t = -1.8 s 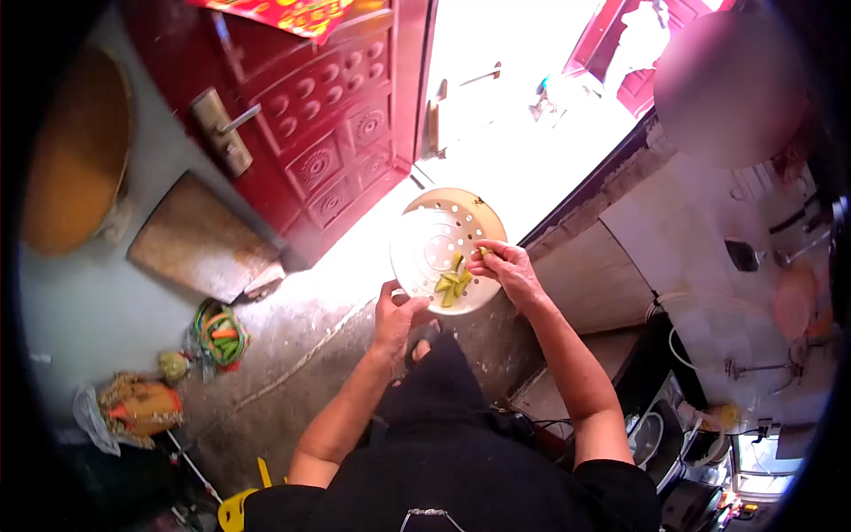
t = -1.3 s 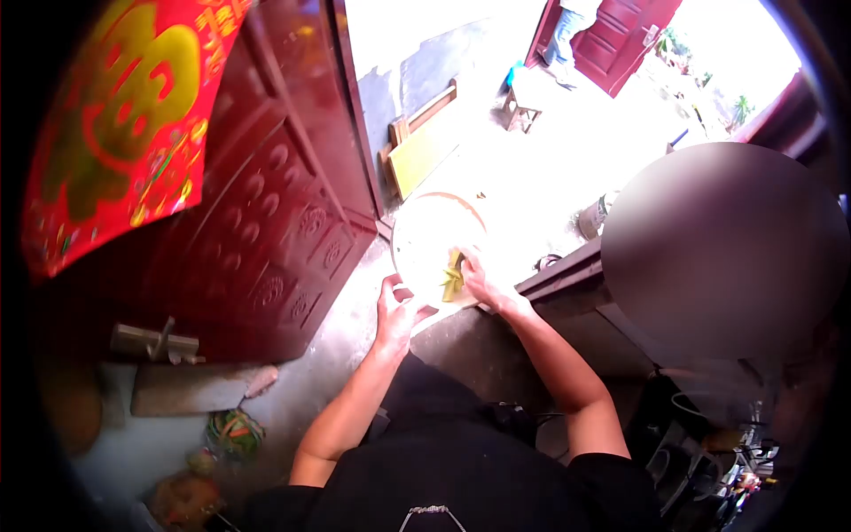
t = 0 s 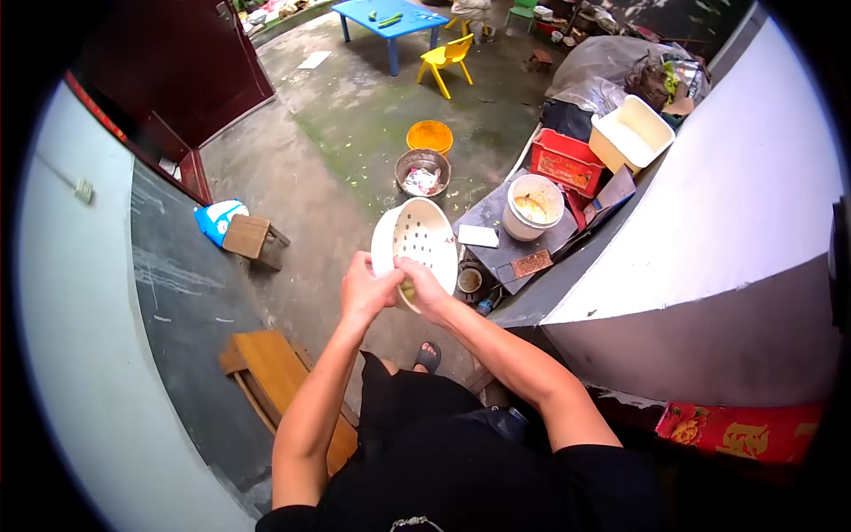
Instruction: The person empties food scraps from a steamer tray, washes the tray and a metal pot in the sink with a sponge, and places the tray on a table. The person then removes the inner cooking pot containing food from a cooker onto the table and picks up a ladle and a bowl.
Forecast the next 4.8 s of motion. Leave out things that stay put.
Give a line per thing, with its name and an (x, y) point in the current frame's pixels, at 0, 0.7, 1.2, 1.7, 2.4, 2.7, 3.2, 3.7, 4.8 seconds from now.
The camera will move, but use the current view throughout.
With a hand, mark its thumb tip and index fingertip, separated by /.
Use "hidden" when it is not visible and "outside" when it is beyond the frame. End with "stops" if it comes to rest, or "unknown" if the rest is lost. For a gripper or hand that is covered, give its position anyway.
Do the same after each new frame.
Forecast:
white perforated steamer tray: (416, 249) (522, 176) (530, 149) (523, 129) (553, 140) (562, 173) (573, 183) (566, 188) (577, 198)
green vegetable scraps: (407, 287) (501, 206) (512, 163) (553, 180) (548, 168) (545, 162) (541, 152) stops
left hand: (400, 270)/(381, 263) (491, 176)/(482, 170) (503, 141)/(501, 150) (501, 132)/(495, 131) (519, 152)/(529, 131) (535, 180)/(552, 156) (560, 170)/(573, 157) (578, 169)/(589, 161) (552, 116)/(556, 124)
right hand: (395, 263)/(383, 266) (506, 180)/(498, 185) (505, 149)/(503, 150) (563, 165)/(567, 164) (568, 140)/(568, 142) (587, 192)/(585, 187) (600, 201)/(596, 196) (596, 203)/(593, 199) (602, 218)/(598, 216)

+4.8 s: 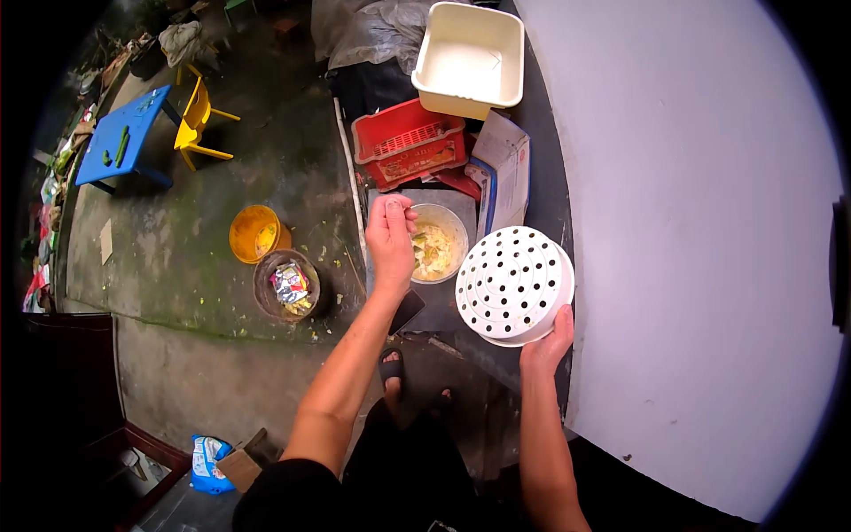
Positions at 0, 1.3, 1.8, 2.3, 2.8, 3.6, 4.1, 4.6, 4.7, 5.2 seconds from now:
white perforated steamer tray: (513, 285) (578, 493) (666, 451) (707, 391) (725, 342) (724, 189) (682, 129) (638, 116) (635, 117) (633, 121)
left hand: (395, 202)/(409, 205) (545, 489)/(545, 492) (643, 455)/(642, 456) (671, 381)/(670, 384) (702, 320)/(700, 331) (702, 188)/(702, 188) (648, 150)/(649, 150) (609, 149)/(601, 149) (604, 148)/(596, 151) (626, 130)/(617, 129)
right hand: (570, 305)/(557, 293) (594, 490)/(589, 489) (678, 459)/(673, 455) (718, 396)/(713, 393) (737, 347)/(733, 343) (736, 187)/(731, 183) (689, 120)/(685, 118) (640, 103)/(638, 107) stops

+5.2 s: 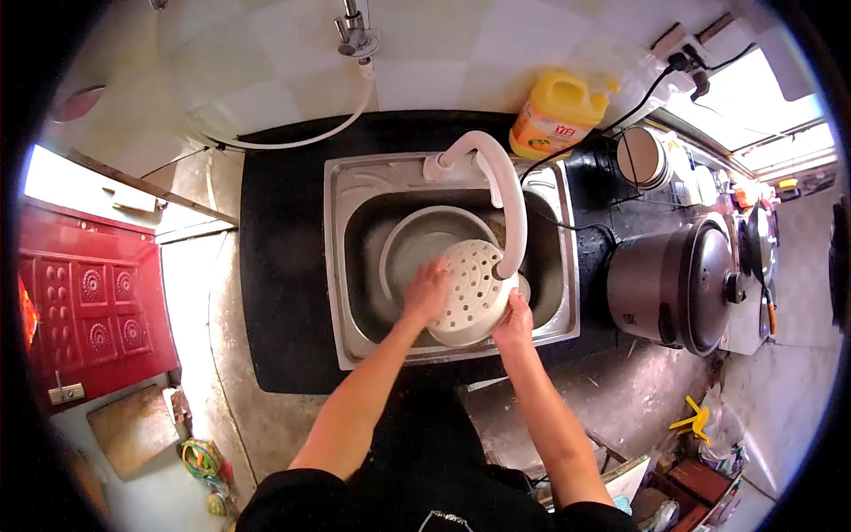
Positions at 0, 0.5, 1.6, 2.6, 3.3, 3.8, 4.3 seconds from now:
white perforated steamer tray: (472, 293) (422, 290) (403, 289) (399, 282) (396, 279) (399, 272) (398, 264)
brown dish sponge: hidden (506, 228) (411, 236) (445, 287) (457, 253) (435, 280) (456, 287)
left hand: (446, 278)/(443, 259) (376, 287)/(389, 282) (365, 278)/(381, 276) (361, 286)/(371, 284) (355, 287)/(370, 288) (367, 277)/(382, 269) (363, 278)/(372, 266)
right hand: (512, 290)/(505, 281) (508, 246)/(511, 228) (416, 269)/(419, 243) (447, 272)/(448, 258) (462, 257)/(460, 245) (438, 278)/(443, 260) (463, 280)/(466, 267)

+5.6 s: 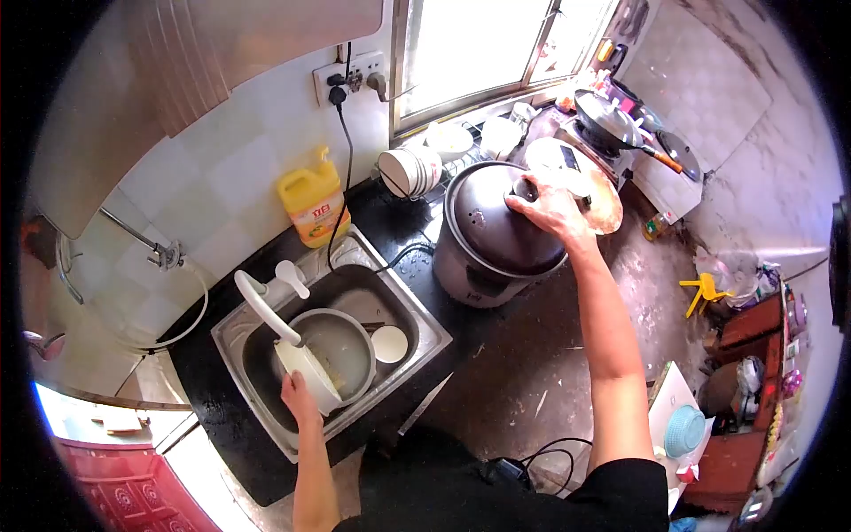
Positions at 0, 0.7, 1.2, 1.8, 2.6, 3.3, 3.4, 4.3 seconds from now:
white perforated steamer tray: (307, 374) (303, 374) (309, 370) (300, 377) (267, 389) (274, 385) (273, 382) (274, 370)
brown dish sponge: (338, 384) (338, 384) (338, 384) (331, 374) (324, 363) (340, 344) (341, 372) hidden
dark cooker lid with knob: (508, 217) (587, 164) (526, 194) (507, 216) stops
left hand: (296, 372)/(303, 381) (290, 370)/(296, 382) (292, 367)/(301, 375) (288, 381)/(295, 383) (249, 407)/(258, 401) (257, 398)/(263, 392) (259, 397)/(272, 401) (289, 391)/(292, 393)
right hand: (513, 200)/(529, 176) (613, 149)/(605, 148) (549, 174)/(555, 164) (509, 201)/(524, 176) (331, 368)/(329, 361) (344, 350)/(343, 339) (339, 364)/(340, 355) (300, 351)/(306, 355)

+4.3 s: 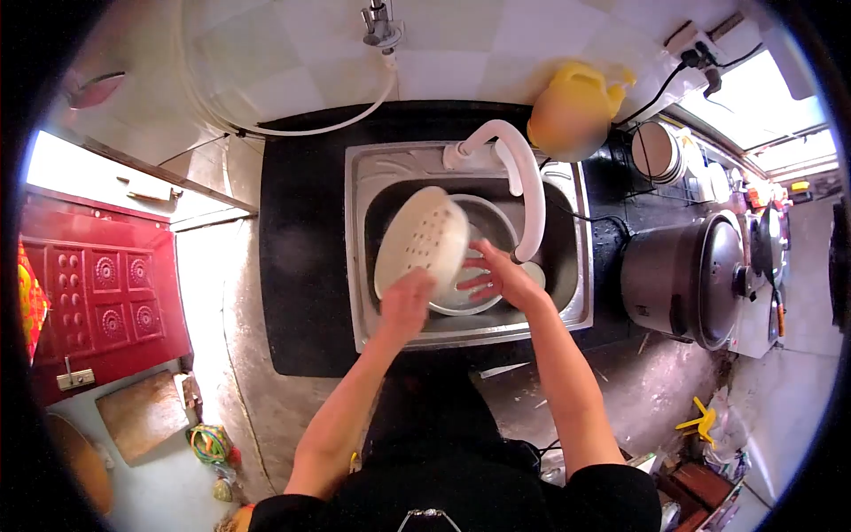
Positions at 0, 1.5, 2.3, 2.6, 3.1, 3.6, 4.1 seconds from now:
white perforated steamer tray: (422, 247) (514, 266) (529, 251) (513, 253) (445, 245) (445, 266) (512, 261)
brown dish sponge: hidden (464, 280) (441, 292) (441, 292) (441, 292) hidden hidden
left hand: (427, 284)/(426, 285) (468, 266)/(468, 250) (442, 237)/(433, 226) (476, 254)/(462, 238) (398, 270)/(395, 243) (395, 272)/(409, 249) (524, 236)/(525, 199)
right hand: (480, 252)/(467, 252) (541, 286)/(562, 262) (554, 278)/(575, 256) (540, 283)/(558, 263) (467, 262)/(471, 261) (521, 193)/(505, 191) (533, 247)/(508, 246)

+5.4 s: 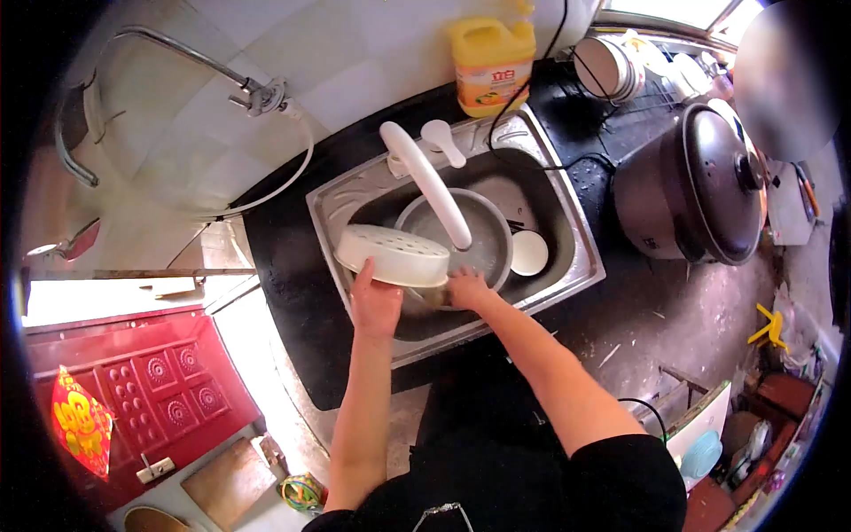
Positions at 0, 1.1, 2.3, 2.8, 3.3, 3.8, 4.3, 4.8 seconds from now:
white perforated steamer tray: (392, 255) (414, 237) (447, 253) (438, 276) (434, 254) (439, 260) (438, 253) (426, 246)
brown dish sponge: (440, 293) (431, 266) (513, 264) (431, 247) (440, 270) (485, 260) (502, 256) (442, 262)
left hand: (365, 258)/(377, 243) (416, 243)/(422, 232) (453, 305)/(452, 295) (421, 252)/(420, 259) (408, 252)/(423, 250) (396, 239)/(409, 231) (395, 245)/(406, 234) (410, 246)/(423, 249)
right hand: (453, 285)/(447, 272) (442, 280)/(437, 257) (517, 241)/(520, 234) (447, 254)/(444, 228) (455, 281)/(453, 253) (487, 255)/(481, 240) (509, 269)/(502, 248) (448, 265)/(450, 241)

